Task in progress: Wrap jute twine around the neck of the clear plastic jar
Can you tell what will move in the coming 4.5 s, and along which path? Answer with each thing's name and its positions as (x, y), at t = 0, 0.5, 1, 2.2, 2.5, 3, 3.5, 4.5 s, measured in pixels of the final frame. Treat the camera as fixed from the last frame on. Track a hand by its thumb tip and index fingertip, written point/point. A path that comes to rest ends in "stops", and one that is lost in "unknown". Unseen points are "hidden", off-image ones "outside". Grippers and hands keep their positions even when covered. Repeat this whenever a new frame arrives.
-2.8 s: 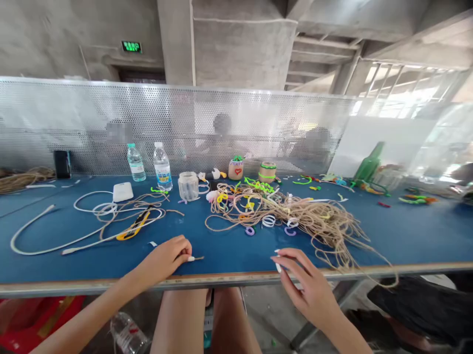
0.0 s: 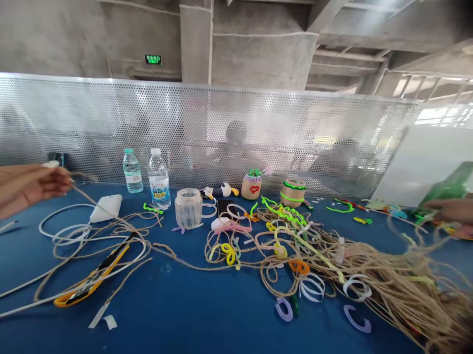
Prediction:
clear plastic jar: (188, 208) (188, 208) (188, 208) (230, 235) (229, 240) (224, 243) stops
long strand of jute twine: hidden hidden (179, 286) (201, 288) (205, 281) (209, 270) (216, 268) (211, 264)

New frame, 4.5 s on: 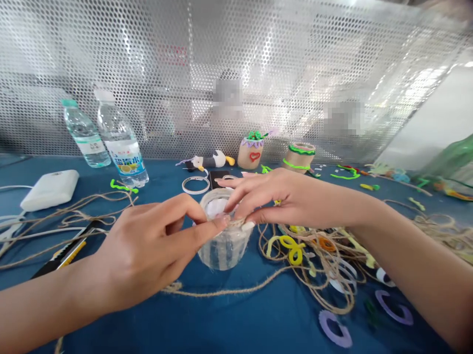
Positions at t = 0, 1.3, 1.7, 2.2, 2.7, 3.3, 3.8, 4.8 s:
long strand of jute twine: (203, 294) (203, 291) (205, 285) (205, 289) (202, 277) (205, 276) (210, 278) (214, 281)
left hand: (195, 227)/(226, 226) (203, 248)/(212, 246) (189, 251)/(211, 244) (187, 255)/(200, 248) (180, 258)/(196, 242) (173, 255)/(203, 248) (195, 250)/(233, 240) (179, 264)/(209, 249)
right hand: (244, 220)/(235, 234) (244, 224)/(239, 237) (244, 227)/(241, 234) (245, 224)/(242, 237) (245, 227)/(233, 226) (248, 220)/(241, 232) (247, 225)/(241, 233) (257, 222)/(255, 236)

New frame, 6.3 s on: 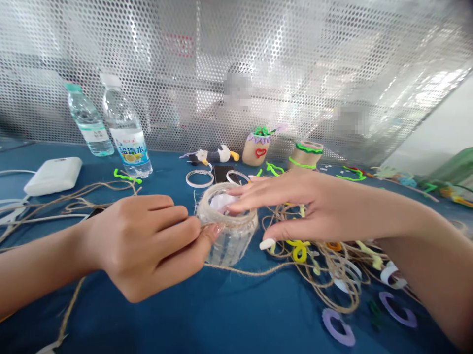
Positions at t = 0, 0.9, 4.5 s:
clear plastic jar: (228, 228) (232, 229) (253, 221)
long strand of jute twine: (225, 268) (232, 263) (190, 231)
left hand: (199, 245)/(200, 243) (198, 243)/(205, 239) (302, 319)/(296, 283)
right hand: (259, 239)/(228, 220) (234, 222)/(238, 230) (272, 204)/(261, 218)

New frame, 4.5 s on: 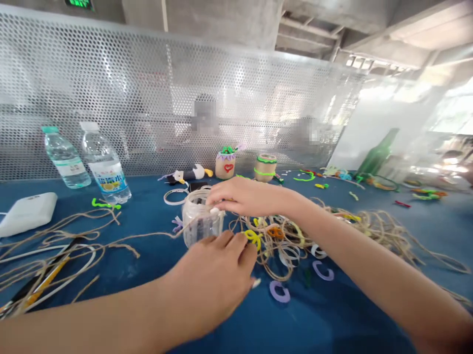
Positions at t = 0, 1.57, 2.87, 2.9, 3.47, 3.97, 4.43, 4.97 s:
clear plastic jar: (202, 220) (196, 247) (205, 248) (203, 249) (204, 247) (187, 253) (193, 258) (197, 254)
long strand of jute twine: (159, 234) (200, 295) (173, 299) (263, 316) (263, 306) (259, 312) (256, 320) (269, 322)
left hand: (241, 282)/(240, 261) (119, 314)/(138, 303) (206, 235)/(200, 237) (206, 235)/(202, 239) (206, 239)/(203, 239) (195, 241)/(193, 237) (191, 272)/(199, 243) (202, 244)/(207, 232)
right hand: (214, 207)/(209, 218) (392, 179)/(390, 180) (212, 252)/(229, 237) (200, 252)/(219, 240) (240, 232)/(226, 228) (236, 211)/(234, 224) (202, 251)/(214, 262) (267, 238)/(276, 257)

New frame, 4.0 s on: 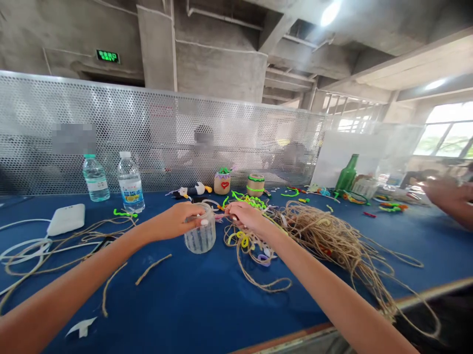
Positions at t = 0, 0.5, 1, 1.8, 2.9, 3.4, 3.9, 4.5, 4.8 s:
long strand of jute twine: (242, 265) (238, 262) (245, 265) (220, 221) (241, 269) stops
left hand: (204, 221)/(202, 224) (203, 236)/(206, 226) (208, 223)/(211, 221) (197, 225)/(214, 217) (212, 231)/(213, 223) (209, 221)/(210, 223) (209, 220)/(209, 222) (206, 221)/(205, 226) (214, 228)/(209, 228)
right hand: (229, 209)/(227, 217) (208, 226)/(215, 234) (244, 218)/(251, 232) (212, 233)/(216, 234) (221, 225)/(223, 233) (221, 225)/(226, 235) (216, 224)/(226, 237) (220, 222)/(226, 234) (220, 220)/(225, 233)

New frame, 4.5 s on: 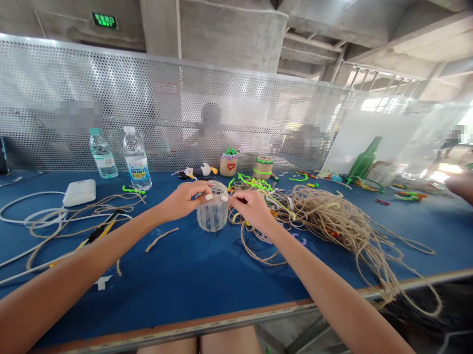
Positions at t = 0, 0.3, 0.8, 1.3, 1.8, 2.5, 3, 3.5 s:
left hand: (212, 196)/(210, 202) (219, 203)/(215, 204) (221, 196)/(221, 198) (213, 192)/(214, 200) (218, 209)/(218, 196) (214, 195)/(210, 199) (217, 197)/(213, 204) (211, 197)/(215, 201)
right hand: (226, 198)/(232, 210) (226, 196)/(230, 210) (227, 196)/(239, 205) (233, 196)/(233, 205) (229, 193)/(232, 204) (225, 195)/(225, 192) (227, 195)/(230, 193) (228, 197)/(217, 189)

